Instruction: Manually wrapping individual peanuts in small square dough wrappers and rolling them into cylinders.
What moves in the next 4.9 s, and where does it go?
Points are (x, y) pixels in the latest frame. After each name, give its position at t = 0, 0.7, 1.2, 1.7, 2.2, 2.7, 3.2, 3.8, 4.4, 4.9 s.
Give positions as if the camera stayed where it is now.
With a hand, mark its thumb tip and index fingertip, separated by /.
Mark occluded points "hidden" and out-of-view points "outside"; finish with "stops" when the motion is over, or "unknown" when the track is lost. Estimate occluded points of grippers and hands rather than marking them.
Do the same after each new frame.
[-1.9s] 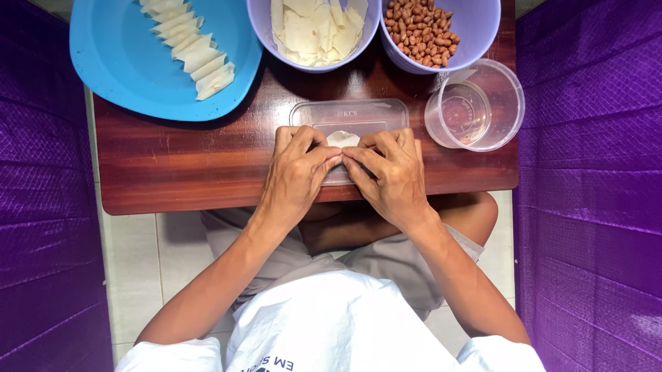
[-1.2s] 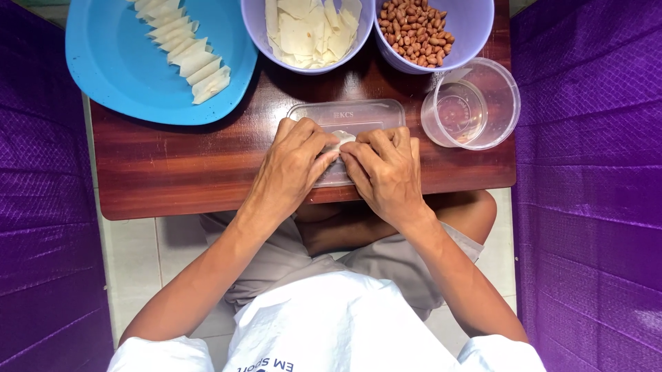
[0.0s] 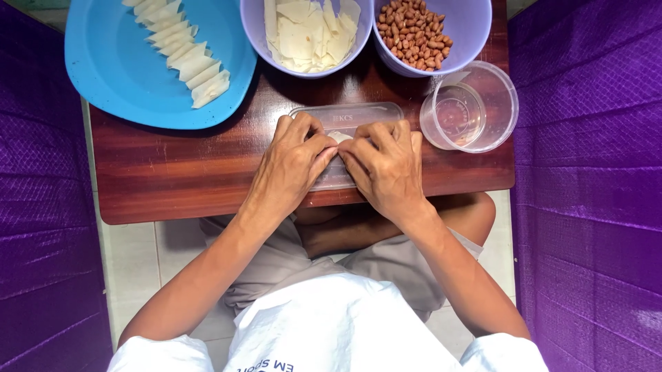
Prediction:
small white dough wrapper: (339, 138) (336, 137) (331, 138) (323, 143) (344, 157) (335, 148) (331, 158) (332, 169) (332, 178) (322, 172)
left hand: (335, 150)/(333, 150) (336, 148)/(333, 147) (332, 150)/(330, 146) (306, 137)/(307, 129) (342, 166)/(344, 145) (338, 159)/(331, 148) (345, 179)/(327, 167) (339, 175)/(336, 160) (333, 181)/(331, 171) (332, 179)/(329, 167)
right hand: (342, 147)/(345, 151) (343, 145)/(345, 147) (342, 143)/(346, 146) (336, 138)/(337, 140) (342, 153)/(335, 165) (343, 159)/(337, 152) (346, 170)/(330, 162) (341, 181)/(333, 174) (341, 178)/(335, 174) (336, 184)/(341, 168)

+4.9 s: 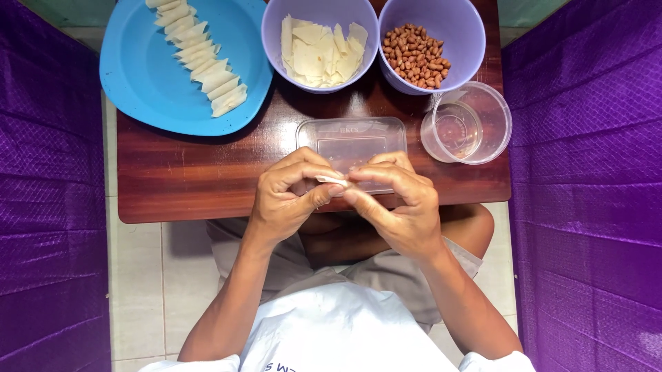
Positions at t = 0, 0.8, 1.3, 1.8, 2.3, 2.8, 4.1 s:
small white dough wrapper: (332, 181) (203, 154) (176, 107) (196, 120) (174, 126) (147, 130) (153, 120)
blue plastic plate: (187, 57) (187, 57) (179, 59) (164, 70) (163, 84) (175, 87) (175, 87)
left hand: (340, 187)/(338, 177) (204, 142)/(206, 136) (130, 118)/(130, 109) (169, 163)/(161, 136) (198, 171)/(200, 162) (142, 135)/(117, 123) (248, 60)/(254, 47)
right hand: (344, 192)/(350, 176) (188, 130)/(188, 136) (182, 107)/(191, 105) (204, 121)/(211, 119) (182, 116)/(186, 118) (149, 122)/(160, 125) (333, 49)/(330, 39)

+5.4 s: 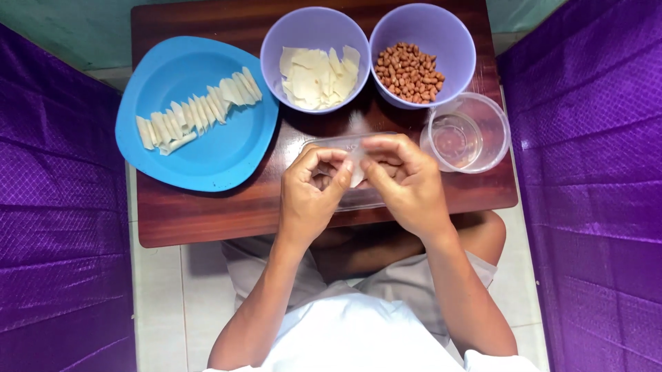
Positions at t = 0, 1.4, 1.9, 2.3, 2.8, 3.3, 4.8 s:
small white dough wrapper: (356, 169) (355, 182) (352, 186) (349, 185) (358, 177) (360, 159) (364, 143)
left hand: (353, 163)/(350, 157) (349, 185)/(348, 175) (348, 190)/(347, 178) (339, 182)/(342, 174) (353, 182)/(352, 165) (343, 164)/(346, 153) (386, 38)/(408, 29)
right hand: (366, 163)/(363, 140) (368, 184)/(372, 172) (355, 190)/(357, 181) (355, 188)/(355, 180) (371, 170)/(367, 170) (380, 171)/(370, 165) (452, 33)/(434, 22)

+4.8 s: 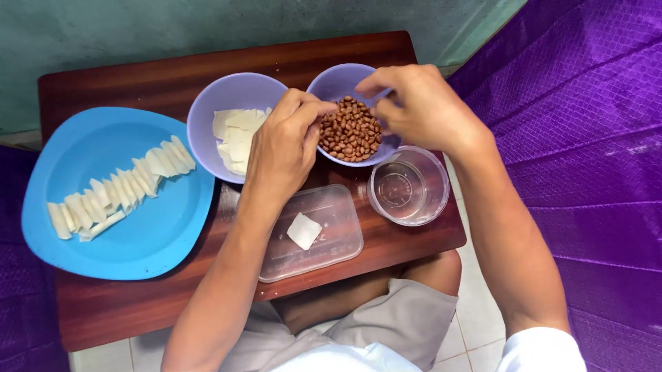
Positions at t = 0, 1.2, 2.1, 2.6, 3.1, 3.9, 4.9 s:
left hand: (314, 122)/(334, 112) (314, 123)/(333, 117) (296, 244)/(302, 238) (293, 247)/(295, 243) (300, 249)/(298, 248) stops
right hand: (378, 112)/(359, 101) (360, 140)/(357, 133) (317, 242)/(309, 237) (318, 244)/(313, 241) (309, 245)/(304, 242) stops

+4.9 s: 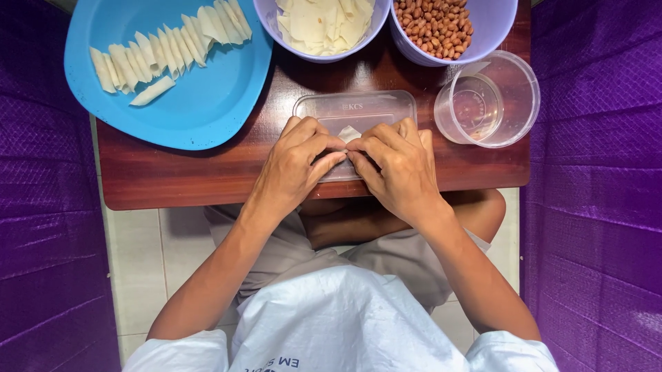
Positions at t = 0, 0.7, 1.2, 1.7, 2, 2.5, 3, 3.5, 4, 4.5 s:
small white dough wrapper: (349, 136) (349, 135) (348, 133) (350, 133) (349, 132) (350, 139) (355, 165) (348, 163) (346, 164) (337, 179)
left hand: (344, 155)/(345, 149) (344, 149)/(341, 146) (344, 146)/(342, 145) (344, 143)/(340, 144) (344, 143)/(343, 140) (321, 125)/(332, 114) (354, 168)/(359, 149) (351, 165)/(349, 157) (353, 168)/(350, 162) (351, 194)/(338, 178)
right hand: (354, 151)/(352, 149) (350, 149)/(351, 149) (353, 143)/(352, 143) (352, 144)/(354, 145) (352, 141)/(352, 139) (356, 142)/(353, 143) (358, 159)/(350, 176) (356, 165)/(352, 158) (353, 172)/(353, 165) (339, 194)/(335, 181)

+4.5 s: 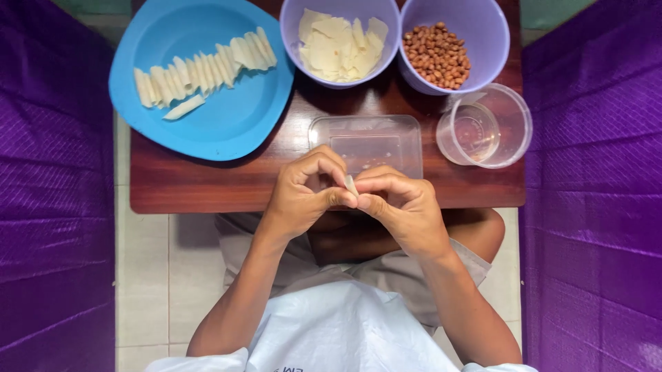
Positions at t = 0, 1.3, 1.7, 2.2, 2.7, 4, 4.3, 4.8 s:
small white dough wrapper: (351, 186) (370, 177) (364, 169) (206, 134) (158, 119) stops
left hand: (363, 201)/(351, 187) (333, 175)/(337, 176) (350, 182)/(355, 186) (174, 137)/(177, 133) (162, 129)/(125, 103) (146, 130)/(96, 107) (149, 116)/(96, 88) outside
right hand: (351, 201)/(348, 189) (373, 178)/(366, 182) (365, 175)/(356, 179) (226, 132)/(228, 130) (182, 108)/(188, 117) (201, 123)/(194, 118) (225, 122)/(222, 121) (365, 49)/(346, 30)

